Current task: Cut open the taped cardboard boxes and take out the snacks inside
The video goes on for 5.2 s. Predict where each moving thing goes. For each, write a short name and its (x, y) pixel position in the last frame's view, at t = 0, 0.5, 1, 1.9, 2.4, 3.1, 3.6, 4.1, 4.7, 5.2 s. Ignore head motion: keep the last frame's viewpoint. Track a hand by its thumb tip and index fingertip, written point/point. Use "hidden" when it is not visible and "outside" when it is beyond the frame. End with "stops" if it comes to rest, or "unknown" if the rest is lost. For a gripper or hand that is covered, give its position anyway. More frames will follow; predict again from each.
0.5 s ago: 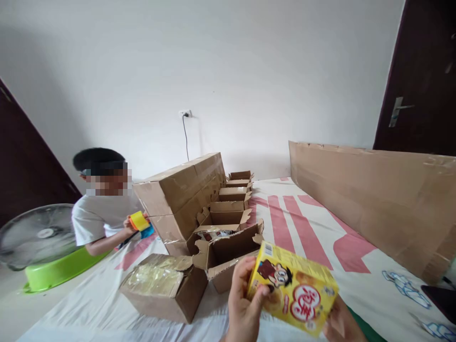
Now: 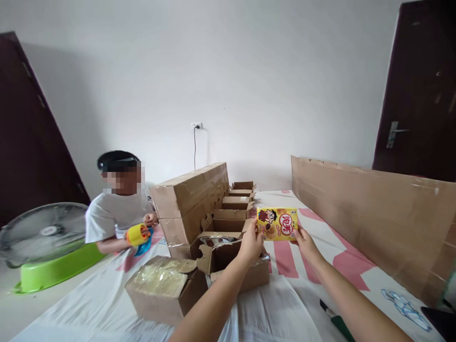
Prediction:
yellow snack box: (276, 224) (285, 302) (238, 282) (240, 261) (220, 259) stops
empty cardboard box with torn flaps: (232, 263) (232, 263) (223, 256) (228, 238) (218, 240) stops
taped cardboard box: (166, 288) (166, 288) (166, 288) (166, 288) (166, 288) (167, 289) (260, 307) (281, 300) (286, 305) (286, 305)
green utility knife: (338, 322) (338, 322) (338, 322) (338, 322) (338, 322) (338, 322) (338, 322) (345, 330) (355, 336) (342, 280)
left hand: (263, 233)/(260, 218) (259, 325)/(255, 303) (225, 289)/(215, 278) (233, 279)/(223, 267) (231, 277)/(220, 264) (152, 254)/(149, 252) (223, 294)/(221, 285) (251, 302)/(245, 297) (253, 302)/(251, 301) (253, 300)/(253, 301)
right hand: (293, 228)/(288, 225) (297, 310)/(296, 299) (251, 283)/(253, 273) unknown

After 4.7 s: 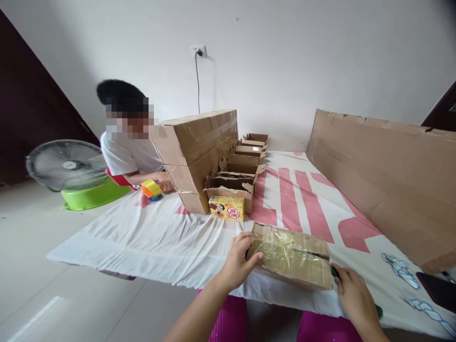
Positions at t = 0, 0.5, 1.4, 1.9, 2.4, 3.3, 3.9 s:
green utility knife: (349, 285) (356, 247) (277, 239) (278, 241) (278, 240) (278, 238) (311, 254)
right hand: (339, 276)/(332, 265) (356, 254)/(353, 240) (283, 241)/(274, 241) (286, 241)/(284, 246) unknown

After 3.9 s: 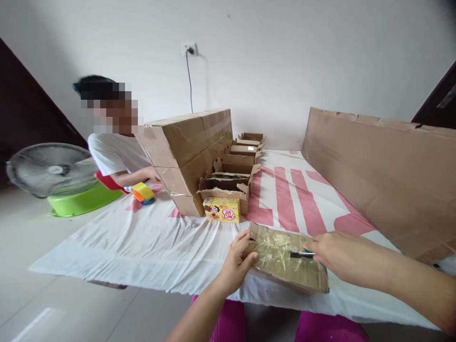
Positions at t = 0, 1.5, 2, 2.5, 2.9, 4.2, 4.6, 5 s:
taped cardboard box: (287, 259) (288, 265) (289, 264) (289, 269) stops
green utility knife: (306, 255) (272, 242) (300, 257) (281, 246) (265, 247) (273, 249) (274, 251) (277, 253)
left hand: (259, 252)/(260, 245) (258, 255)/(260, 255) (258, 256)/(260, 257) (257, 260)/(260, 259) (258, 260)/(258, 262) (259, 260)/(261, 260) stops
right hand: (319, 253)/(313, 258) (283, 242)/(281, 246) (310, 255)/(306, 260) (289, 248)/(283, 248) (284, 248)/(275, 250) (286, 252)/(282, 253) (287, 253)/(281, 254) unknown

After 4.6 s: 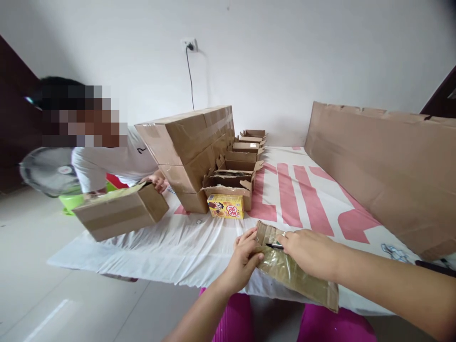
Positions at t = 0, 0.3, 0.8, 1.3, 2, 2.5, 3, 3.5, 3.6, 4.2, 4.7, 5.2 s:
taped cardboard box: (295, 268) (296, 266) (296, 269) (295, 261) (299, 262) (294, 255) (296, 255) (292, 256) (291, 256) (293, 260) (296, 249) (295, 249)
green utility knife: (279, 246) (283, 247) (288, 249) (302, 246) (341, 271) hidden hidden hidden hidden (385, 299) stops
left hand: (264, 255)/(266, 255) (265, 253)/(267, 254) (266, 256)/(266, 255) (262, 257)/(263, 256) (274, 261)/(282, 251) (280, 271)/(280, 235) (257, 232)/(260, 220) (251, 236)/(253, 227) (252, 238)/(251, 239) (273, 280)/(272, 224) (269, 272)/(275, 220) (269, 269)/(275, 220)

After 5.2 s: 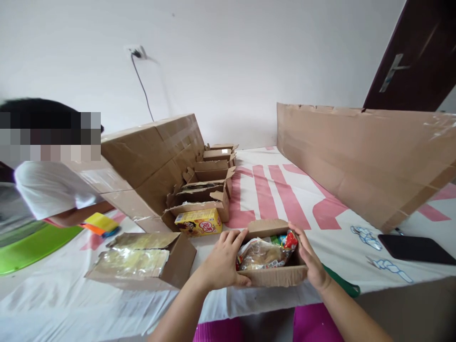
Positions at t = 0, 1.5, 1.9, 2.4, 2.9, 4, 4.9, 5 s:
taped cardboard box: (271, 256) (265, 254) (268, 261) (238, 234) (228, 233) (275, 234) stops
red and clear snack bag: (266, 252) (383, 219) (380, 247) (380, 248) (332, 255) (275, 315) (258, 279) (256, 270)
small blue and white sticker piece: hidden hidden (235, 271) hidden hidden hidden (199, 248) (190, 271)
left hand: (247, 285)/(248, 229) (238, 289)/(242, 277) (235, 297)/(244, 295) (205, 258)/(207, 247) (198, 262)/(202, 258) (237, 260)/(236, 251) (202, 248)/(202, 253) (187, 270)/(185, 276)
right hand: (302, 246)/(291, 224) (379, 235)/(383, 233) (389, 264)/(387, 260) (391, 266)/(393, 264) (356, 266)/(355, 259) (308, 289)/(299, 284) (285, 268)/(283, 271) (281, 260)/(275, 260)

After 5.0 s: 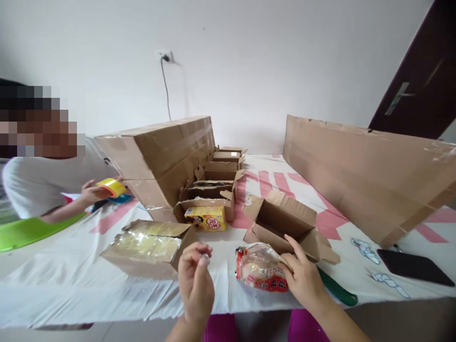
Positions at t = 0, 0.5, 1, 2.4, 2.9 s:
red and clear snack bag: (262, 267) (268, 261) (268, 261) (268, 261) (278, 273)
small blue and white sticker piece: (206, 257) (284, 297) (285, 295) (407, 297) (404, 291)
left hand: (204, 256)/(202, 262) (276, 294)/(279, 295) (278, 293)/(280, 293) (284, 294)/(286, 292) (262, 279)/(266, 274)
right hand: (286, 260)/(280, 260) (293, 302)/(290, 287) (294, 303)/(289, 300) (406, 285)/(408, 285) (392, 279)/(401, 275)

